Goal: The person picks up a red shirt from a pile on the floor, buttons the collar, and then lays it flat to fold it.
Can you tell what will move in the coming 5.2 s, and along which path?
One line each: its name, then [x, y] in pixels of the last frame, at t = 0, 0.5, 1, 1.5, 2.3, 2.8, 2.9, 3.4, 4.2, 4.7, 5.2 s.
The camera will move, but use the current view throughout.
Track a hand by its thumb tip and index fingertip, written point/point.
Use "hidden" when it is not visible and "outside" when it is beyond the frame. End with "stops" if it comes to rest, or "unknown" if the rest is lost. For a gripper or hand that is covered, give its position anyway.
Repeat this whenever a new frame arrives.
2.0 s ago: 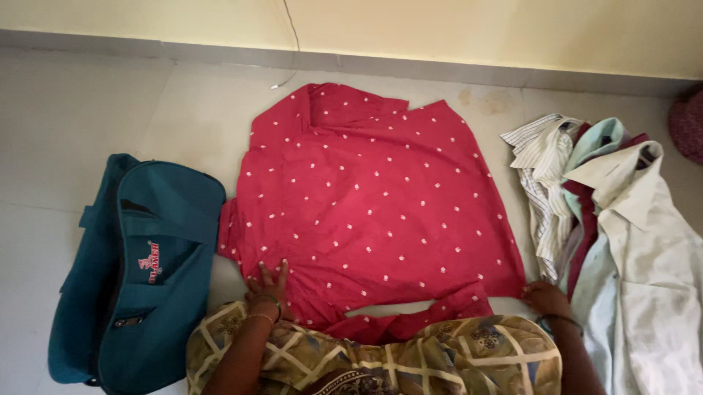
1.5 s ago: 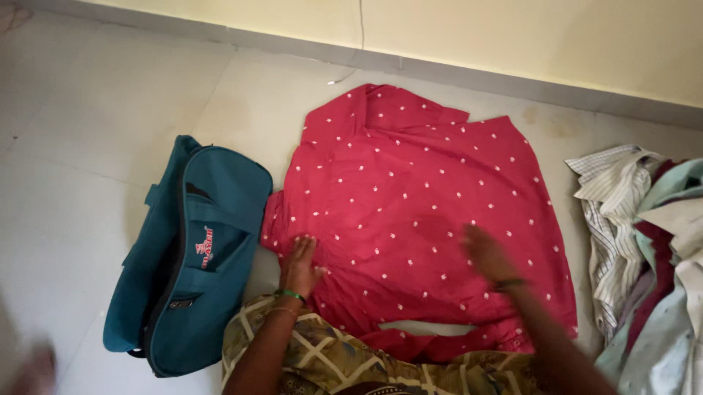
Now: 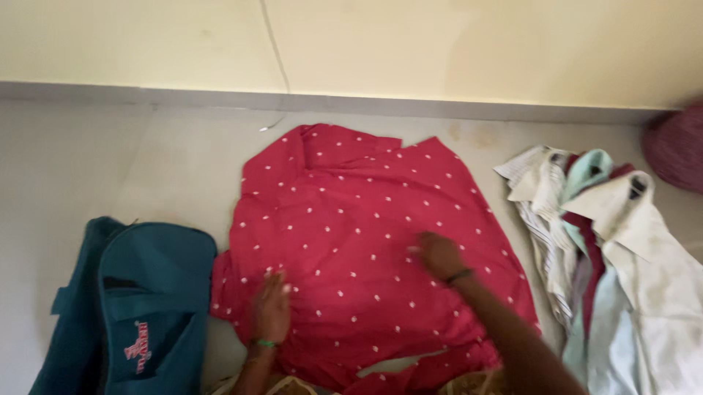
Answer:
red patterned shirt: [368, 252] [368, 252] [368, 252] [368, 252] [369, 254] [364, 244] [364, 244] [361, 256] [365, 233] stops
left hand: [291, 289]/[282, 273] [289, 281]/[272, 257] [274, 269]/[257, 253] [289, 236]/[276, 216] [270, 235]/[258, 216] [270, 233]/[259, 216] [269, 233]/[258, 214] [267, 234]/[256, 215] [271, 234]/[251, 215] stops
right hand: [411, 253]/[419, 242] [360, 274]/[356, 243] [440, 215]/[459, 205] [351, 232]/[350, 214] [367, 155]/[373, 150] [344, 152]/[341, 143] [357, 169]/[352, 165] [447, 160]/[446, 149] [427, 150]/[428, 143] [400, 183]/[401, 165] [411, 158]/[410, 149]

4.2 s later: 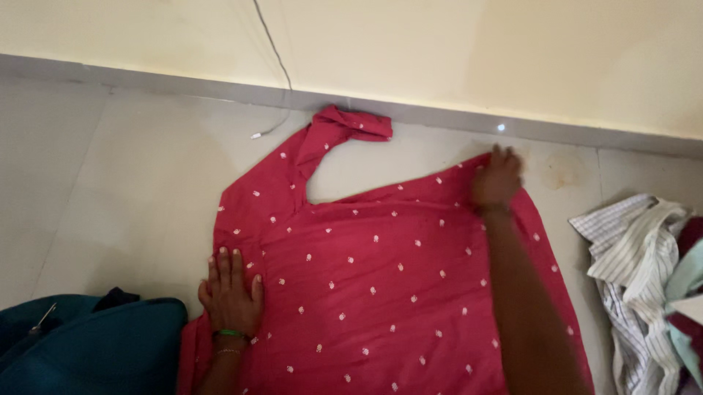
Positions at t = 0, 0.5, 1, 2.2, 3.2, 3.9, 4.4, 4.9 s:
red patterned shirt: [384, 296] [384, 296] [378, 294] [375, 314] stops
left hand: [257, 277]/[232, 251] [252, 276]/[229, 251] [251, 278]/[229, 251] [319, 282]/[298, 251] [296, 295]/[285, 265] [263, 307]/[240, 283] [289, 374]/[270, 343] [285, 375]/[259, 345]
right hand: [479, 168]/[481, 157] [436, 217]/[439, 190] [454, 177]/[454, 165] [457, 215]/[472, 189] [310, 302]/[309, 271] [506, 262]/[532, 240] [360, 367]/[362, 322] [522, 320]/[548, 292]

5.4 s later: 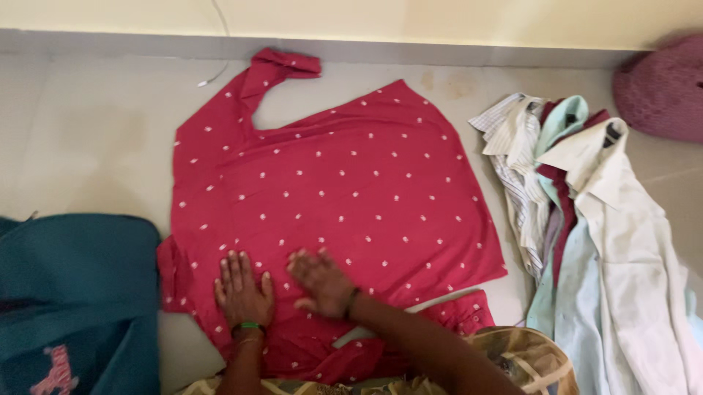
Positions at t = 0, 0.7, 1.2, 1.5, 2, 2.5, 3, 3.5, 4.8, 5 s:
red patterned shirt: [327, 211] [327, 211] [327, 211] [327, 211] [327, 211] [327, 211] [348, 229] [355, 248] stops
left hand: [264, 274]/[239, 253] [258, 274]/[231, 253] [306, 297]/[272, 264] [310, 347]/[272, 288] [293, 363]/[265, 293] [302, 346]/[272, 295] [309, 366]/[298, 318] outside [296, 367]/[297, 336] [280, 378]/[288, 341]
right hand: [298, 294]/[297, 252] [468, 234]/[478, 206] [444, 277]/[439, 241] [474, 282]/[483, 248] [496, 292]/[511, 256] [498, 287]/[496, 261] [415, 361]/[422, 344] [383, 394]/[383, 379] [442, 306]/[422, 296] [473, 309]/[439, 296]

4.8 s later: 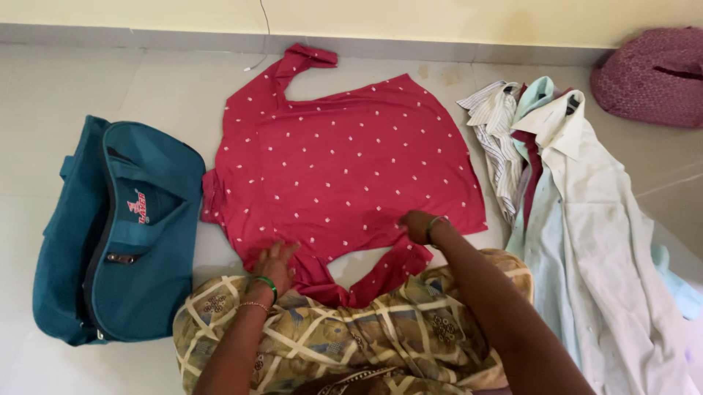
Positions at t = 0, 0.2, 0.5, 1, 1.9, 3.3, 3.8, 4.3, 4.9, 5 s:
left hand: [292, 266]/[294, 244] [279, 276]/[288, 253] [279, 268]/[282, 252] [281, 254]/[279, 240] [266, 212]/[260, 197] [266, 246]/[241, 213] [253, 230]/[242, 209] [226, 217]/[204, 221] [210, 215]/[206, 215] [209, 214]/[205, 213]
right hand: [413, 234]/[399, 230] [438, 235]/[413, 231] [433, 233]/[420, 234] [387, 221]/[384, 209] [288, 246]/[284, 218] [313, 271]/[299, 243] [314, 270]/[297, 242] [256, 269]/[247, 243] [271, 285]/[252, 263] [271, 282]/[249, 262]

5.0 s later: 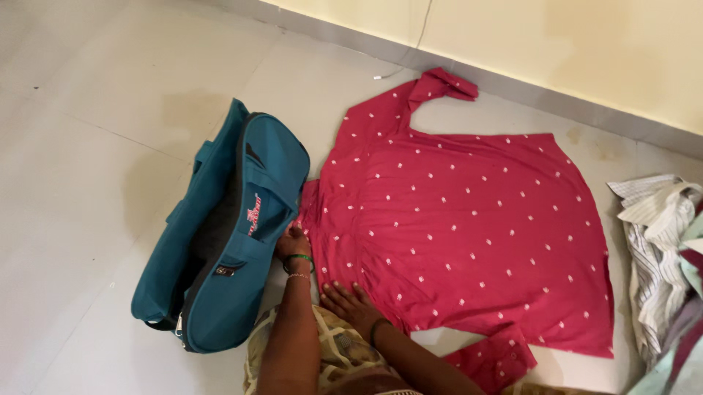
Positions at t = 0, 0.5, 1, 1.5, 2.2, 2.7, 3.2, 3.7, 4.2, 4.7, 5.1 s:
red patterned shirt: [451, 223] [441, 230] [441, 230] [441, 230] [441, 230] [441, 230] [441, 230] [438, 234] [444, 232] [440, 232] [442, 222]
left hand: [296, 223]/[291, 219] [344, 262]/[341, 234] [348, 314]/[341, 250] [369, 288]/[352, 236] [362, 315]/[352, 249] [362, 332]/[354, 265] [407, 390]/[422, 354] [413, 378]/[427, 366] [417, 367]/[419, 364] [411, 340]/[414, 350] [368, 271]/[378, 273]
right hand: [337, 323]/[322, 293] [358, 282]/[364, 251] [490, 329]/[502, 275] [505, 303]/[527, 261] [567, 351]/[596, 303] [588, 362]/[601, 327] [591, 376]/[588, 353] [596, 379]/[592, 354] [601, 381]/[596, 356] [596, 370]/[589, 351] [600, 343]/[594, 334]

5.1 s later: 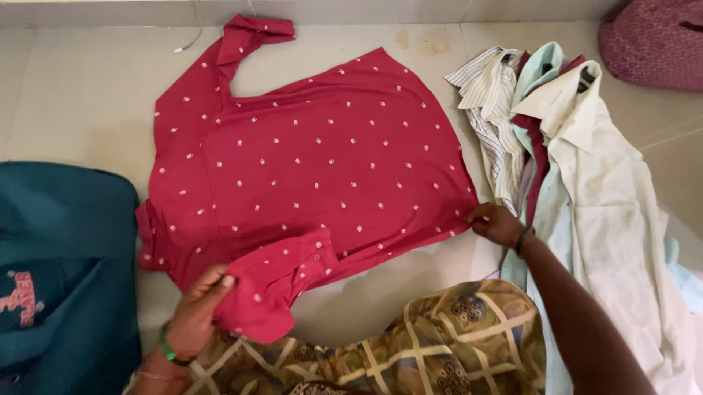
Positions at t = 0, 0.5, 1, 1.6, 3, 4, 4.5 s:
red patterned shirt: [308, 181] [309, 170] [309, 155] [304, 172] [307, 181] [296, 177] [283, 175]
left hand: [226, 279]/[242, 274] [152, 150]/[165, 155] [213, 264]/[190, 232] [177, 262]/[176, 274] [210, 226]/[205, 229] [200, 207]/[192, 208] [218, 223]/[213, 204]
right hand: [474, 226]/[469, 221] [439, 136]/[440, 144] [461, 152]/[463, 164] [468, 178]/[467, 177] [445, 157]/[448, 153] [443, 149]/[450, 150] [381, 164]/[379, 147]

